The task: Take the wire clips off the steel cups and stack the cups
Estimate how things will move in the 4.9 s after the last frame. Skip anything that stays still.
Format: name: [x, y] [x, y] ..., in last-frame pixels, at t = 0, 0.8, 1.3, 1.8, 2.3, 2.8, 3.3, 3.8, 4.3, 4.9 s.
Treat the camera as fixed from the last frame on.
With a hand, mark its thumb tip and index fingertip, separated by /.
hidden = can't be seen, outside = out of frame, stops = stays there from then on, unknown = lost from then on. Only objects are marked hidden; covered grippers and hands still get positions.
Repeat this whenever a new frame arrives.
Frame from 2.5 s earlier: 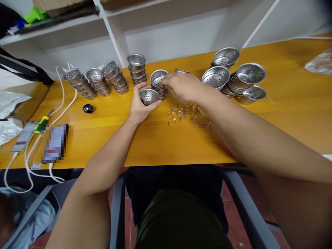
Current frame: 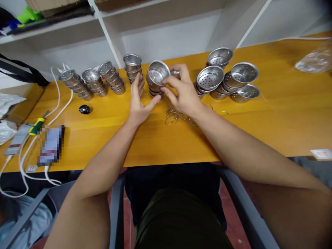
perforated steel cup: [158, 73] [156, 86] [157, 85] [153, 60] stops
stack of steel cups: [155, 88] [155, 94] [157, 93] [157, 84] [157, 77] [155, 70] stops
perforated steel cup: [175, 73] [175, 73] [175, 73] [175, 73] [175, 73] [175, 73] [172, 73] [148, 98] [150, 97] [158, 98]
perforated steel cup: [175, 81] [175, 81] [175, 81] [175, 81] [175, 81] [175, 81] [171, 81] [150, 105] [150, 105] [156, 105]
left hand: [159, 100]/[142, 74] [163, 106]/[156, 84] [164, 107]/[158, 87] unknown
right hand: [160, 90]/[154, 87] [151, 106]/[145, 81] [152, 100]/[145, 81] [156, 97]/[158, 66] [156, 105]/[153, 97] [155, 98]/[153, 92] [169, 86]/[174, 65] [155, 107]/[153, 107] [157, 106]/[152, 104] [160, 94]/[158, 92]

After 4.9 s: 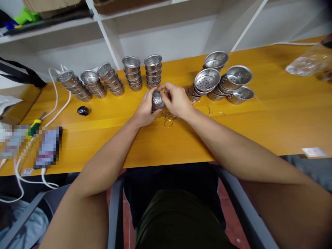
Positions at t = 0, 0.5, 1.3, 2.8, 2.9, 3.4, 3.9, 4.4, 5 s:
perforated steel cup: [158, 99] [159, 100] [152, 95] [172, 81] stops
perforated steel cup: [155, 107] [156, 107] [148, 102] [151, 99] [151, 98] [152, 100] [155, 101] [144, 96] [176, 71]
curved wire clip: hidden hidden hidden hidden hidden [154, 102] [161, 100] [162, 110] hidden
left hand: [162, 111]/[156, 88] [163, 111]/[157, 89] [158, 107]/[147, 84] [155, 108]/[145, 86] [156, 108]/[145, 85] [157, 112]/[153, 92] [162, 112]/[156, 95] [154, 103]/[140, 89] [153, 100]/[146, 92]
right hand: [158, 96]/[157, 93] [157, 92]/[158, 93] [158, 105]/[156, 100] [167, 98]/[166, 96] [166, 98]/[166, 96] [160, 113]/[151, 112] [149, 105]/[163, 104] [162, 111]/[162, 105] [171, 85]/[168, 83]

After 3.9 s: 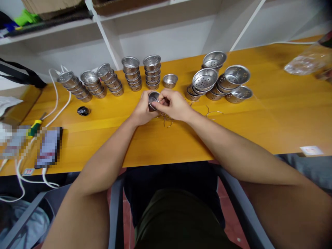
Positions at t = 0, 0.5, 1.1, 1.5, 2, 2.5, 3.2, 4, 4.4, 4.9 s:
perforated steel cup: [154, 101] [143, 96] [174, 71] [170, 76] [170, 74] [174, 75] stops
perforated steel cup: [204, 80] [204, 80] [204, 80] [204, 80] [204, 80] [203, 78] [165, 77] [158, 101] [158, 103] [159, 105]
perforated steel cup: hidden hidden hidden hidden hidden [197, 86] [157, 94] [147, 106] [147, 108] [148, 109]
curved wire clip: [160, 100] [161, 110] hidden hidden hidden hidden hidden hidden hidden hidden
left hand: [161, 111]/[155, 95] [153, 103]/[139, 90] [152, 100]/[145, 93] [151, 102]/[146, 95] [152, 103]/[146, 96] [152, 104]/[146, 96] [153, 104]/[147, 86] [162, 113]/[158, 97] [163, 116]/[159, 98] [165, 118]/[160, 100]
right hand: [148, 105]/[161, 104] [161, 111]/[161, 105] [170, 85]/[166, 84] [165, 79]/[164, 81] [159, 78]/[163, 80] [189, 90]/[195, 88] [163, 98]/[158, 97] [166, 110]/[167, 109] [161, 103]/[159, 98] [160, 99]/[160, 98]

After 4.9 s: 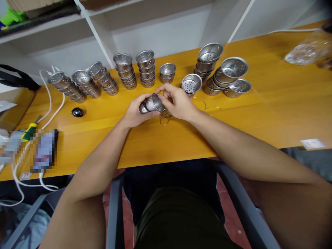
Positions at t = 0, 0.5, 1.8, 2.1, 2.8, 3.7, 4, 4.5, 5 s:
perforated steel cup: [154, 103] [146, 94] [159, 99] [174, 53] [169, 67] stops
perforated steel cup: [143, 108] [136, 101] [143, 104] [142, 101] [141, 97] [150, 102] [149, 103] [149, 101] [144, 99]
curved wire clip: [157, 101] [165, 92] hidden hidden hidden hidden hidden hidden hidden
left hand: [160, 116]/[156, 97] [152, 102]/[144, 91] [156, 111]/[152, 92] [156, 110]/[141, 83] [154, 104]/[138, 85] [159, 115]/[153, 94] [157, 115]/[154, 94] [157, 114]/[153, 92] [156, 110]/[145, 91]
right hand: [155, 97]/[155, 96] [165, 83]/[164, 78] [154, 113]/[152, 92] [168, 65]/[175, 54] [163, 76]/[172, 63] [154, 112]/[152, 106] [155, 113]/[154, 106] [153, 109]/[154, 105] [153, 113]/[156, 108]

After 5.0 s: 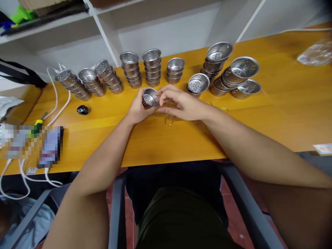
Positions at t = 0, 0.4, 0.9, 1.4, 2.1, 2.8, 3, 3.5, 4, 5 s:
perforated steel cup: [150, 98] [152, 96] [180, 52] [174, 60] stops
perforated steel cup: [198, 84] [198, 84] [198, 84] [198, 84] [179, 90] [153, 100] [152, 98] [151, 98] [145, 95] [175, 51]
curved wire clip: hidden hidden hidden hidden hidden hidden [160, 99] [159, 95] [162, 107] hidden
left hand: [160, 110]/[150, 90] [157, 107]/[148, 88] [155, 104]/[147, 88] [155, 103]/[148, 88] [156, 103]/[150, 88] [158, 104]/[159, 92] [158, 104]/[158, 89] [156, 104]/[156, 87] [147, 92]/[145, 87] [152, 98]/[149, 92]
right hand: [159, 112]/[161, 107] [162, 109]/[159, 96] [170, 69]/[169, 47] [163, 71]/[174, 73] unknown

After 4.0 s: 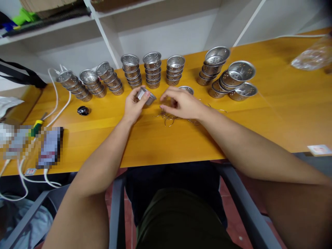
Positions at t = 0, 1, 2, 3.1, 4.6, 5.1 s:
perforated steel cup: [146, 96] [176, 55] stops
perforated steel cup: [186, 91] [186, 91] [183, 94] [158, 101] [151, 98] hidden
left hand: [148, 94]/[146, 88] [153, 100]/[149, 93] [153, 100]/[150, 92] [162, 110]/[157, 96] [153, 106]/[147, 92] unknown
right hand: [159, 110]/[159, 104] [177, 67]/[176, 70] [184, 94]/[180, 86] [162, 108]/[169, 108] [170, 110]/[179, 109] [163, 115]/[166, 112]

